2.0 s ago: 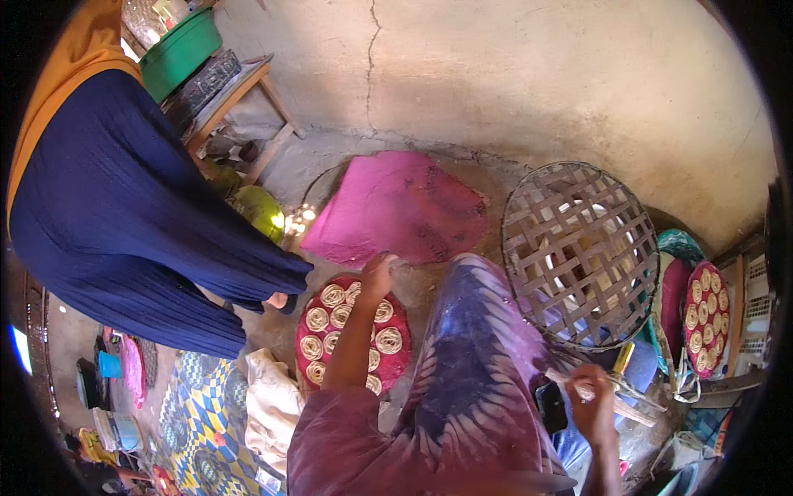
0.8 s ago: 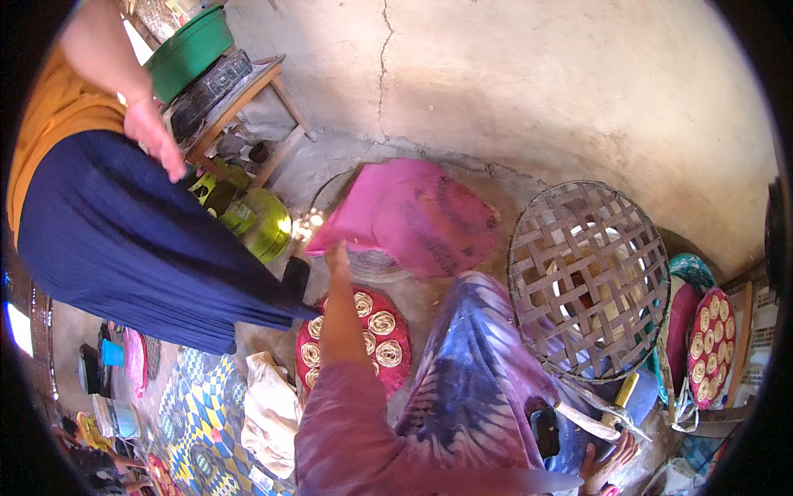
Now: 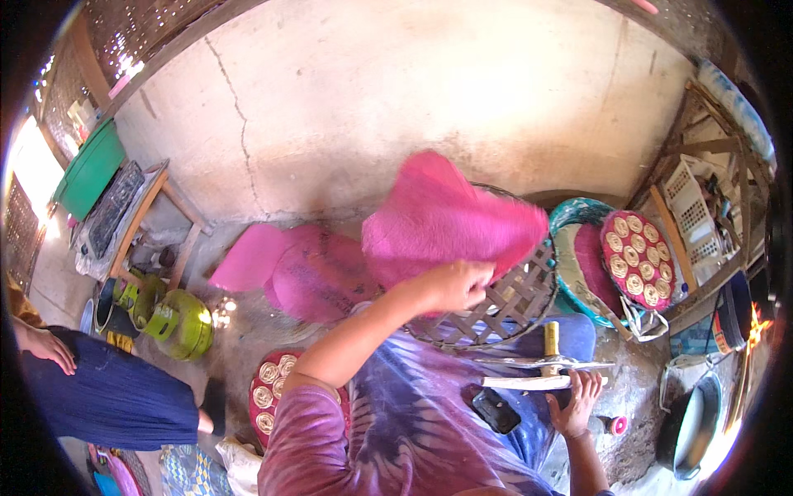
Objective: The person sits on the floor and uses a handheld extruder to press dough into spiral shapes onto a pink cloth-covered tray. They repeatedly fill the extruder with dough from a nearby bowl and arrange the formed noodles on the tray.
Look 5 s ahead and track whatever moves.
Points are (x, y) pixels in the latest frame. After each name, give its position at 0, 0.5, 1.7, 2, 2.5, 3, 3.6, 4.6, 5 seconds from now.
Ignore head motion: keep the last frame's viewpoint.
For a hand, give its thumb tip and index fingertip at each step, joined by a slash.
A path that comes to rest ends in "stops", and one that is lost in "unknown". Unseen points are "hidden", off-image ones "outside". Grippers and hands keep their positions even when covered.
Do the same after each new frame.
round pink cloth: (449, 226) (478, 263) (471, 275) (474, 260) stops
brass extruder barrel with metal handles: (550, 361) (549, 362) (547, 359) (547, 359) (547, 359) (548, 359) (510, 371) (475, 301) (476, 305)
wooden extruder plunger: (540, 383) (539, 385) (539, 384) (540, 383) (540, 383) (545, 380) (551, 379) (488, 277) (489, 280)
left hand: (478, 295)/(479, 287) (496, 314)/(489, 300) (468, 210)/(456, 189) (479, 178)/(465, 173) unknown
right hand: (549, 398)/(574, 370) (547, 399)/(568, 372) (545, 395)/(566, 372) (545, 395)/(566, 371) (546, 394)/(567, 371) (551, 394)/(582, 350) (569, 422)/(557, 389) (521, 280)/(542, 329) (527, 288)/(536, 331)

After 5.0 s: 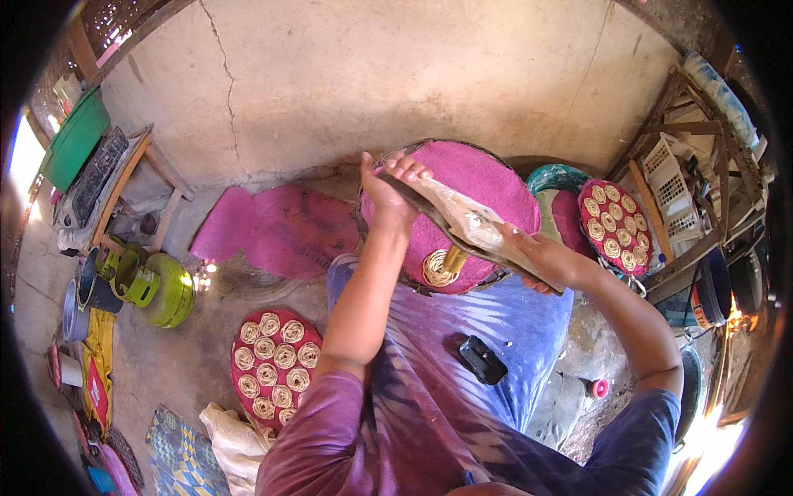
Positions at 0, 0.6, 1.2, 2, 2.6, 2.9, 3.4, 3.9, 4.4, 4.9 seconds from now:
brass extruder barrel with metal handles: (458, 244) (468, 240) (527, 201) (456, 298) (498, 255) (471, 265) (473, 156) (353, 109) (435, 153) (426, 162)
wooden extruder plunger: (471, 219) (508, 221) (616, 191) (487, 273) (541, 341) (600, 269) (666, 174) (437, 213) stops
dough-coated wooden spatula: (596, 279) (596, 279) (596, 279) (596, 279) (596, 279) (596, 279) (596, 279) (582, 254) (550, 218) (540, 223)
left hand: (362, 151)/(387, 167) (451, 221)/(454, 235) (446, 272)/(446, 250) (476, 312)/(481, 269) (507, 331)/(521, 317) (456, 280)/(460, 262) (467, 152)/(475, 140) (378, 118)/(350, 75) (439, 150)/(434, 116) (430, 152)/(419, 137)
right hand: (508, 227)/(518, 274) (526, 235)/(518, 268) (580, 215)/(559, 251) (520, 328)/(519, 329) (519, 347)/(503, 317) (581, 164)/(588, 146) (606, 191)/(597, 183) (580, 267)/(580, 262) (555, 216)/(557, 216) (544, 231)/(543, 231)

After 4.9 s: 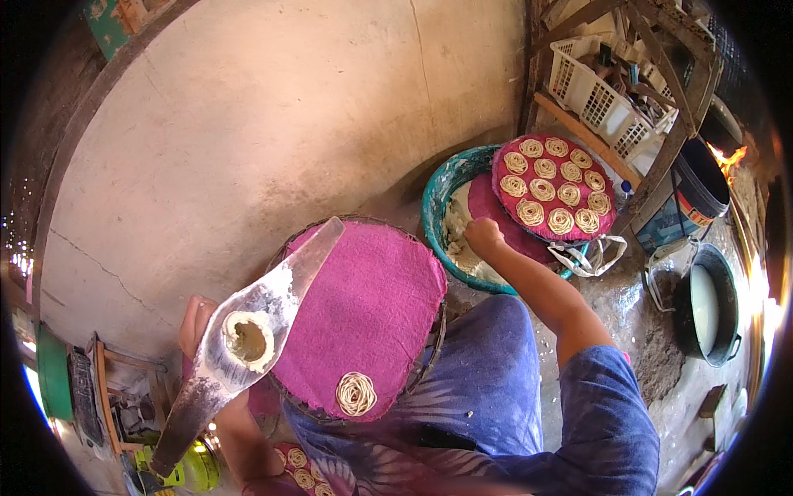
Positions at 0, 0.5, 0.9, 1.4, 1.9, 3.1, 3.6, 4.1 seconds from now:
brass extruder barrel with metal handles: (248, 339) (272, 340) (310, 329) (305, 342) (297, 343) (231, 313) (203, 304) (209, 371)
dough-coated wooden spatula: (462, 241) (498, 248) (403, 357) (322, 489) outside (304, 376) (459, 245) (542, 361)
left hand: (243, 327)/(226, 316) (286, 348)/(252, 329) (334, 342)/(313, 304) (299, 347)/(284, 335) (294, 354)/(270, 330) (234, 317)/(221, 309) (209, 307)/(188, 301) (196, 351)/(201, 345)
right hand: (476, 238)/(476, 237) (546, 251)/(532, 240) (497, 335)/(464, 328) (423, 409)/(366, 393) (396, 427)/(329, 412) (397, 370)/(368, 341) (502, 277)/(488, 266) (391, 361)/(340, 428)

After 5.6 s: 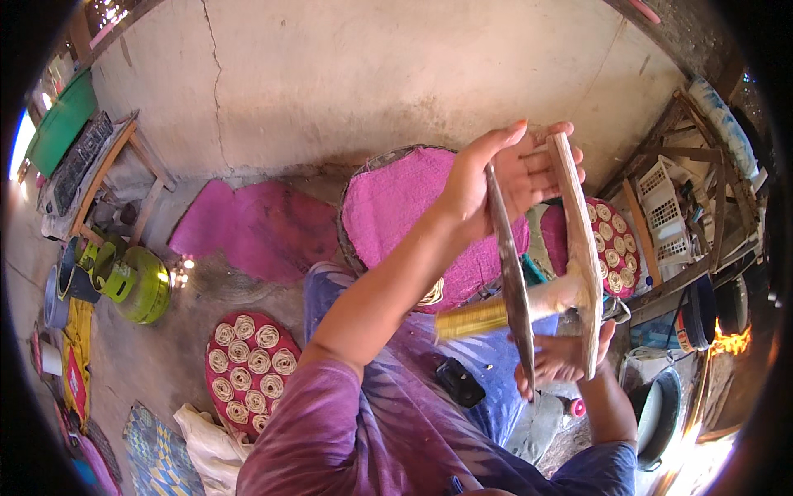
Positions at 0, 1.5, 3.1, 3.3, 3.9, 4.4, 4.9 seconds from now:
brass extruder barrel with metal handles: (511, 305) (501, 243) (525, 220) (516, 231) (513, 237) (508, 207) (516, 203)
wooden extruder plunger: (582, 275) (537, 214) (556, 178) (558, 191) (545, 199) (549, 171) (551, 167)
left hand: (500, 109)/(565, 128) (421, 136)/(451, 138) (441, 116)/(471, 122) (439, 119)/(467, 129) (436, 140)/(449, 143) (429, 94)/(450, 102) (451, 113)/(471, 117)
right hand: (620, 320)/(511, 343) (580, 236)/(540, 268) (574, 224)/(564, 234) (570, 230)/(561, 267) (550, 226)/(515, 234) (565, 200)/(531, 221) (562, 189)/(553, 233)

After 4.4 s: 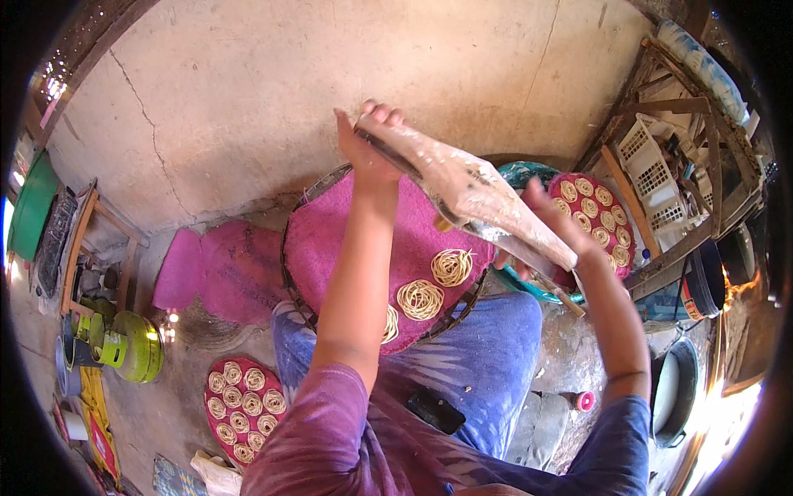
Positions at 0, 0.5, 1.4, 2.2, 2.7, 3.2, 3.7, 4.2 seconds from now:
brass extruder barrel with metal handles: (456, 219) (470, 209) (484, 216) (421, 219) (329, 278) (321, 278) (359, 274) (334, 280)
wooden extruder plunger: (473, 188) (482, 182) (494, 190) (416, 175) (331, 246) (325, 245) (356, 244) (320, 244)
left hand: (342, 108)/(365, 113) (383, 118)/(404, 118) (399, 127)/(406, 131) (269, 98)/(290, 109) (222, 208)/(235, 211) (210, 206)/(223, 208) (244, 206)/(250, 221) (190, 206)/(196, 224)
right hand: (526, 197)/(491, 226) (520, 186)/(519, 237) (546, 181)/(504, 214) (492, 173)/(449, 210) (367, 242)/(395, 285) (367, 242)/(398, 278) (396, 214)/(356, 268) (337, 266)/(337, 250)

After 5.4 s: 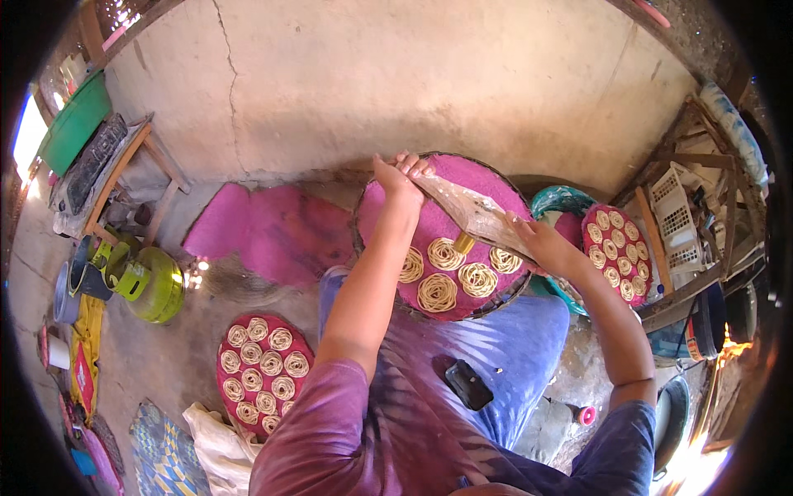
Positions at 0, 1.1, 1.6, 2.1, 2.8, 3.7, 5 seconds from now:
brass extruder barrel with metal handles: (468, 237) (525, 231) (585, 263) (574, 256) (549, 264) (470, 290) (280, 175)
wooden extruder plunger: (478, 216) (539, 228) (594, 274) (573, 265) (571, 257) (485, 360) (317, 206)
dough-coated wooden spatula: (563, 293) (563, 293) (563, 293) (563, 293) (563, 293) (563, 293) (554, 260)
left hand: (374, 150)/(398, 160) (443, 237)/(435, 222) (494, 312)/(496, 313) (410, 294)/(419, 299) (402, 239)/(382, 202) (477, 348)/(490, 335) (298, 175)/(278, 138)
right hand: (512, 215)/(511, 243) (561, 269)/(543, 262) (584, 312)/(553, 301) (576, 303)/(547, 293) (580, 311)/(544, 311) (462, 409)/(442, 417) (573, 271)/(572, 271)

